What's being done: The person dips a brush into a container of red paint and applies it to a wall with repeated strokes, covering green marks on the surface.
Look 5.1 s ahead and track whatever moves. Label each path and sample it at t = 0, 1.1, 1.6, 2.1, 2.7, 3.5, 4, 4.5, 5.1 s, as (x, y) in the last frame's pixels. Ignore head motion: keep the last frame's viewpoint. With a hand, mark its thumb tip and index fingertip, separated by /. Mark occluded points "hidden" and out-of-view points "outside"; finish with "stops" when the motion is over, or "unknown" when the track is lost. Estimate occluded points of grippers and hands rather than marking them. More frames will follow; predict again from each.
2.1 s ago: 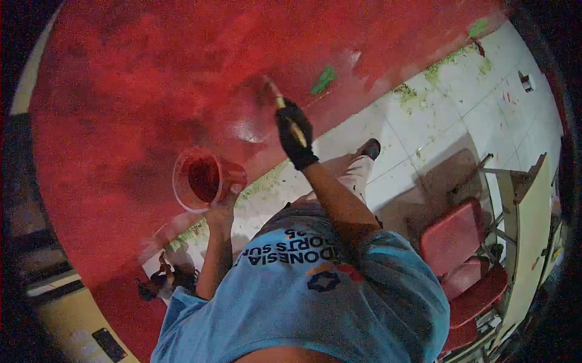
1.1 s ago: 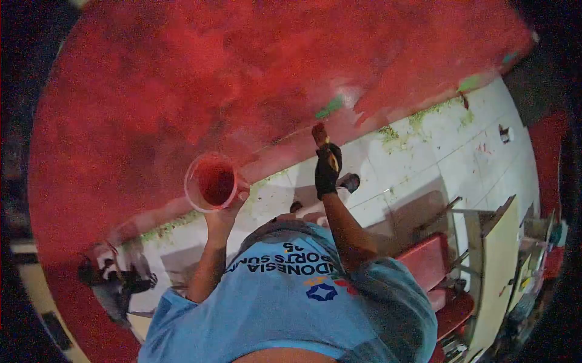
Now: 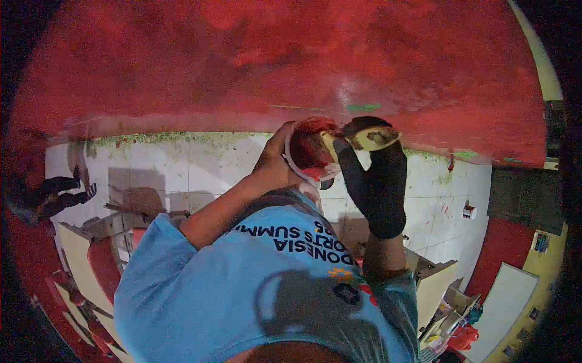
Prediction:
clear plastic cup of red paint: (309, 150) (308, 142) (308, 145) (303, 151) (304, 150) (310, 151) (329, 157) (352, 153) (344, 141)
wooden-handled paintbrush: (347, 141) (365, 137) (372, 147) (333, 145) (337, 141) (362, 155) (372, 169) (385, 167) (374, 153)
left hand: (323, 178)/(316, 125) (319, 167)/(311, 118) (318, 173)/(308, 120) (314, 176)/(304, 125) (318, 179)/(307, 124) (316, 178)/(306, 125) (340, 182)/(333, 135) (359, 175)/(359, 135) (347, 153)/(343, 128)
right hand: (343, 146)/(353, 130) (382, 146)/(385, 128) (380, 152)/(388, 136) (325, 148)/(341, 135) (335, 144)/(344, 130) (367, 169)/(378, 149) (383, 180)/(382, 166) (385, 179)/(391, 169) (378, 153)/(377, 151)

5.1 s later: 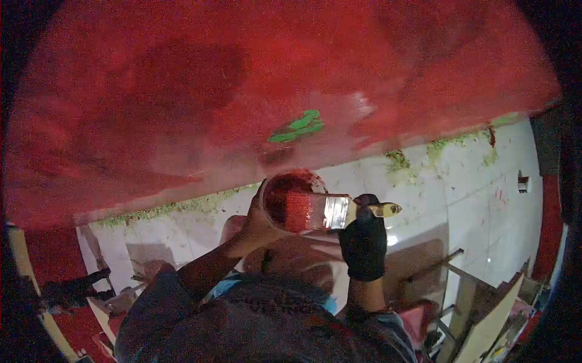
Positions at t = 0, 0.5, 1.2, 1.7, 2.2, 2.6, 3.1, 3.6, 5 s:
clear plastic cup of red paint: (291, 201) (286, 179) (264, 201) (258, 206) (258, 203) (261, 197) (263, 198) (263, 200) (252, 206)
wooden-handled paintbrush: (346, 211) (351, 149) (299, 176) (336, 156) (356, 155) (302, 169) (295, 171) (280, 179) (283, 163)
left hand: (300, 222)/(289, 176) (301, 204)/(278, 162) (279, 219)/(260, 192) (275, 226)/(258, 197) (275, 221)/(261, 195) (276, 217)/(265, 191) (277, 219)/(266, 189) (277, 220)/(267, 192) (267, 225)/(250, 195)
right hand: (352, 210)/(352, 205) (349, 161)/(360, 154) (305, 179)/(303, 163) (324, 158)/(332, 145) (344, 155)/(344, 149) (308, 165)/(307, 155) (297, 168)/(293, 153) (285, 174)/(277, 157) (286, 164)/(281, 146)

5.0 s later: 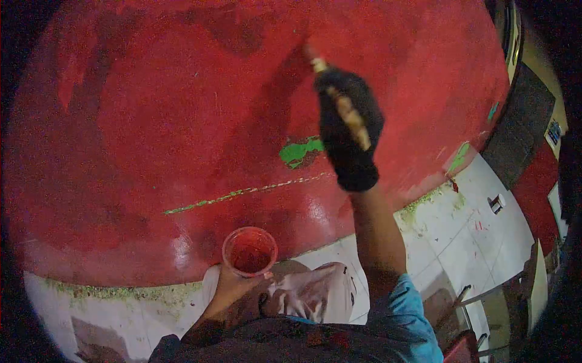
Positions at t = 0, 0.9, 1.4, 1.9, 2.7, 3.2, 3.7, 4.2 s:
clear plastic cup of red paint: (250, 252) (256, 250) (254, 248) (250, 238) (255, 250) (253, 250) (253, 246) (256, 241)
wooden-handled paintbrush: (335, 93) (397, 65) (405, 69) (301, 199) (265, 222) (261, 222) (279, 211) (298, 214)
left hand: (272, 276)/(248, 241) (275, 274)/(255, 240) (276, 274)/(251, 236) (270, 260)/(233, 218) (276, 269)/(249, 228) (274, 268)/(250, 228) (269, 266)/(240, 225) (272, 263)/(236, 223)
right hand: (339, 87)/(335, 74) (369, 54)/(366, 58) (388, 60)/(393, 58) (306, 189)/(299, 177) (259, 234)/(260, 220) (255, 235)/(258, 222) (280, 207)/(277, 198) (306, 224)/(302, 196)

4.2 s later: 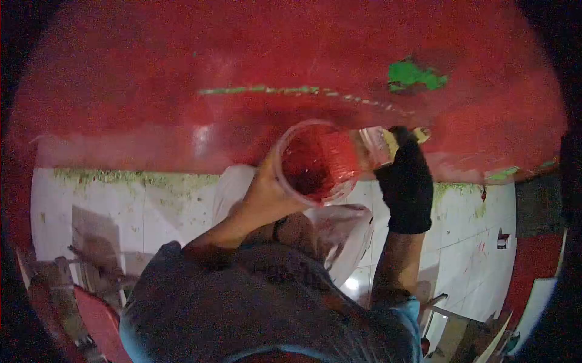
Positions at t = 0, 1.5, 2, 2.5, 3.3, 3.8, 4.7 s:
clear plastic cup of red paint: (316, 162) (306, 161) (305, 158) (295, 153) (293, 152) (290, 154) (325, 172)
wooden-handled paintbrush: (377, 148) hidden hidden (544, 89) (519, 94) (439, 114) (396, 169)
left hand: (325, 197)/(298, 129) (328, 199)/(303, 139) (328, 198)/(305, 140) (309, 188)/(280, 133) (305, 189)/(291, 153) (309, 191)/(286, 146) (332, 203)/(319, 148)

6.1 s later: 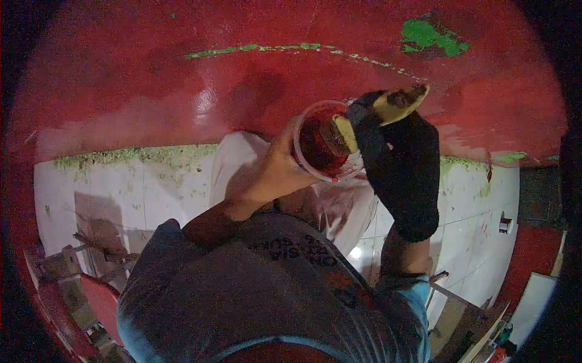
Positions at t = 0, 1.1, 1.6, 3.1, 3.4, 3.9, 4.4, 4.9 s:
clear plastic cup of red paint: (325, 142) (327, 139) (333, 140) (327, 143) (331, 144) (334, 133) (340, 135) (328, 136)
wooden-handled paintbrush: (366, 120) (384, 121) (399, 127) (400, 133) (393, 141) (400, 132) (397, 134) (391, 126)
left hand: (339, 180)/(322, 113) (337, 176)/(318, 109) (338, 177)/(322, 113) (335, 176)/(319, 113) (334, 169)/(324, 116) (343, 156)/(331, 106) (347, 174)/(328, 115) (335, 174)/(311, 111)
right hand: (359, 118)/(362, 113) (382, 114)/(382, 110) (420, 140)/(423, 112) (424, 133)/(437, 112) (411, 149)/(424, 120) (406, 149)/(418, 129) (397, 160)/(403, 158) (395, 152)/(405, 118)

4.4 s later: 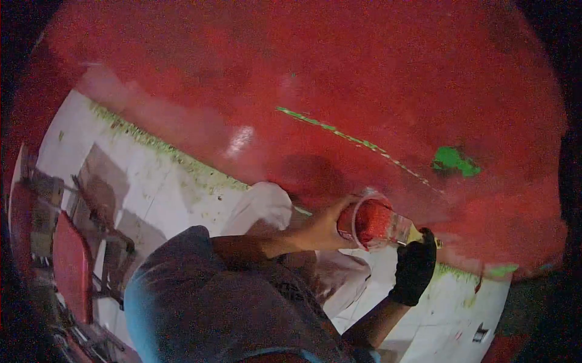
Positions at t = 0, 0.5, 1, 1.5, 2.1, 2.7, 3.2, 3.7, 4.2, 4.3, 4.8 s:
clear plastic cup of red paint: (366, 221) (358, 219) (345, 210) (348, 206) (387, 195) (329, 188) (321, 184) (298, 175) (293, 172) (304, 179) (308, 161)
wooden-handled paintbrush: (406, 232) (404, 225) (394, 215) (390, 217) (454, 202) (413, 208) (406, 205) (434, 220) (442, 232) (455, 233) (465, 229)
left hand: (360, 251)/(362, 203) (352, 247)/(352, 196) (337, 235)/(339, 188) (345, 237)/(350, 188) (382, 226)/(386, 172) (337, 222)/(327, 169) (330, 220)/(322, 180) (305, 212)/(300, 184) (305, 206)/(296, 176) (319, 209)/(294, 176) (319, 189)/(297, 155)
right hand: (399, 253)/(404, 252) (399, 246)/(416, 222) (390, 237)/(397, 229) (385, 237)/(403, 221) (448, 220)/(444, 219) (412, 220)/(417, 210) (418, 216)/(424, 206) (441, 223)/(444, 214) (439, 231)/(453, 225) (448, 232)/(463, 228) (463, 230)/(468, 224)

